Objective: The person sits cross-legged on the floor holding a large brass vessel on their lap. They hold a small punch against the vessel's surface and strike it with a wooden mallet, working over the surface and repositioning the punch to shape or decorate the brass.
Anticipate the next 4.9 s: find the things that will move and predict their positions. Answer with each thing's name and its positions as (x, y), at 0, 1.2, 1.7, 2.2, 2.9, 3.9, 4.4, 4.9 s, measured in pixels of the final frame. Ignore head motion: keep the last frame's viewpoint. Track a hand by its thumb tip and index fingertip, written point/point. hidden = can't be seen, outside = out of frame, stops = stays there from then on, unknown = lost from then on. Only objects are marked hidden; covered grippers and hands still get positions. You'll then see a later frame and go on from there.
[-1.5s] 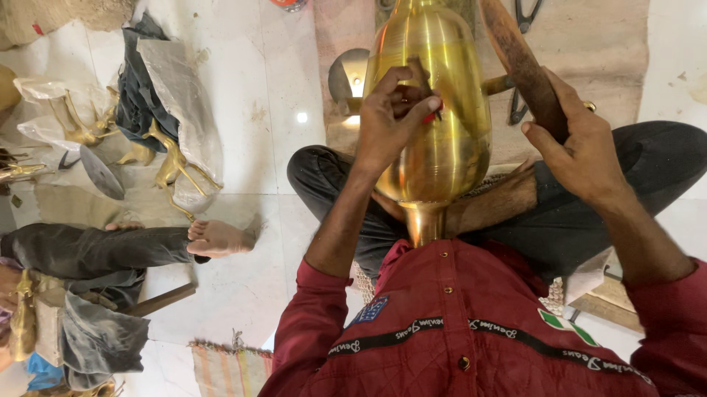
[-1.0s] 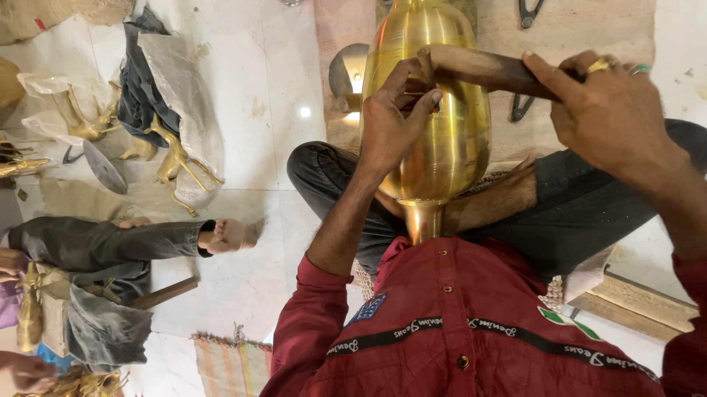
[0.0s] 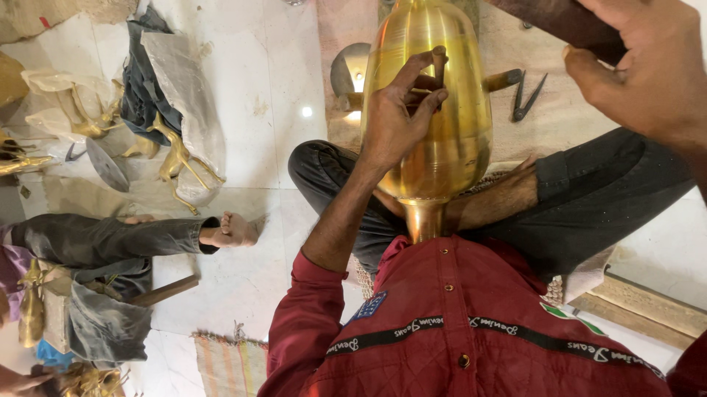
small metal punch: (439, 75) (445, 66) (452, 68) (457, 71) (461, 71) (466, 72) (469, 82) (471, 78)
wooden stick mallet: (563, 20) (519, 19) (543, 26) (563, 38) (590, 34) (573, 41) (602, 38) (523, 48)
left hand: (441, 93)/(437, 56) (446, 84)/(445, 51) (451, 88)/(454, 53) (453, 89)/(459, 51) (459, 91)/(467, 55) (459, 91)/(469, 54) (465, 100)/(479, 56) (464, 96)/(479, 55)
right hand: (570, 51)/(565, 3) (561, 47)/outside (556, 60)/(553, 1) (561, 68)/(565, 9) (581, 76)/(600, 15) (557, 82)/(570, 24) (566, 79)/(592, 32) (569, 85)/(574, 38)

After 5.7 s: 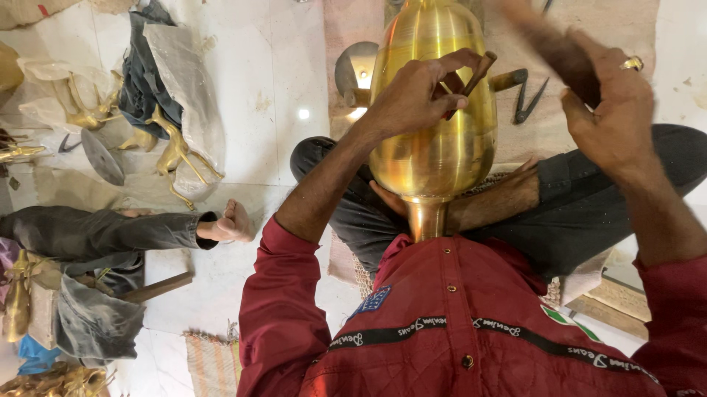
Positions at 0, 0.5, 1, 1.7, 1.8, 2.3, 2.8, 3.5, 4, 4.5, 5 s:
small metal punch: (473, 82) (476, 85) (479, 88) (484, 97) (488, 98) (493, 105) (496, 112) (496, 116) (497, 122) (497, 132) (495, 132)
wooden stick mallet: (552, 49) (575, 54) (596, 59) (579, 85) (625, 75) (632, 90) (641, 104) (630, 108) (594, 133) (585, 142) (638, 142)
left hand: (466, 99)/(484, 61) (467, 102)/(485, 62) (467, 105)/(490, 66) (470, 109)/(499, 77) (470, 112)/(499, 79) (475, 122)/(508, 82) (476, 128)/(512, 97) (478, 127)/(517, 98) (479, 135)/(518, 108) (479, 140)/(513, 123) (478, 141)/(512, 119)
right hand: (562, 93)/(577, 47) (561, 102)/(579, 58) (566, 102)/(604, 48) (565, 126)/(595, 85) (563, 131)/(590, 90) (564, 149)/(591, 108) (554, 155)/(593, 124) (558, 166)/(593, 142) (562, 165)/(602, 137) (555, 176)/(595, 150) (554, 183)/(614, 172)

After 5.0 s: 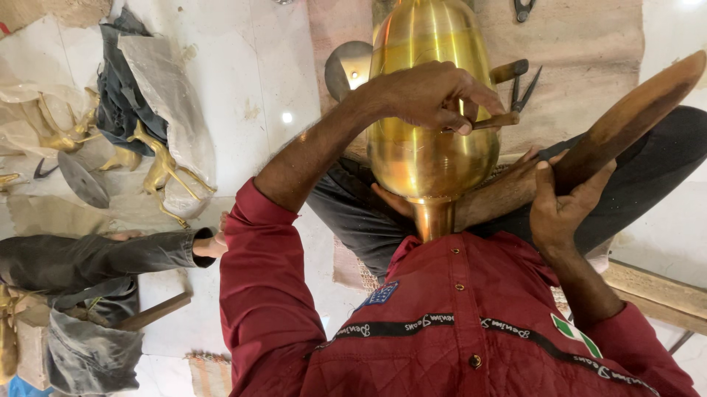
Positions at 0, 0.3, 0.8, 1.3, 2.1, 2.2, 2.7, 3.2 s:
small metal punch: (486, 124) (489, 128) (486, 129) (489, 132) (443, 74) (434, 84) (437, 95) (442, 97)
wooden stick mallet: (624, 124) (581, 143) (623, 137) (596, 153) (526, 112) (512, 109) (504, 88) (514, 51)
left hand: (470, 134)/(502, 110) (468, 138)/(502, 119) (469, 138)/(502, 116) (470, 137)/(503, 121) (444, 96)/(450, 50) (436, 107)/(439, 65) (441, 116)/(435, 75) (438, 116)/(441, 74)
right hand: (546, 170)/(604, 154) (538, 170)/(583, 142) (550, 168)/(596, 156) (548, 169)/(604, 154) (520, 171)/(546, 120) (522, 164)/(545, 112) (538, 133)/(540, 77) (558, 105)/(551, 38)

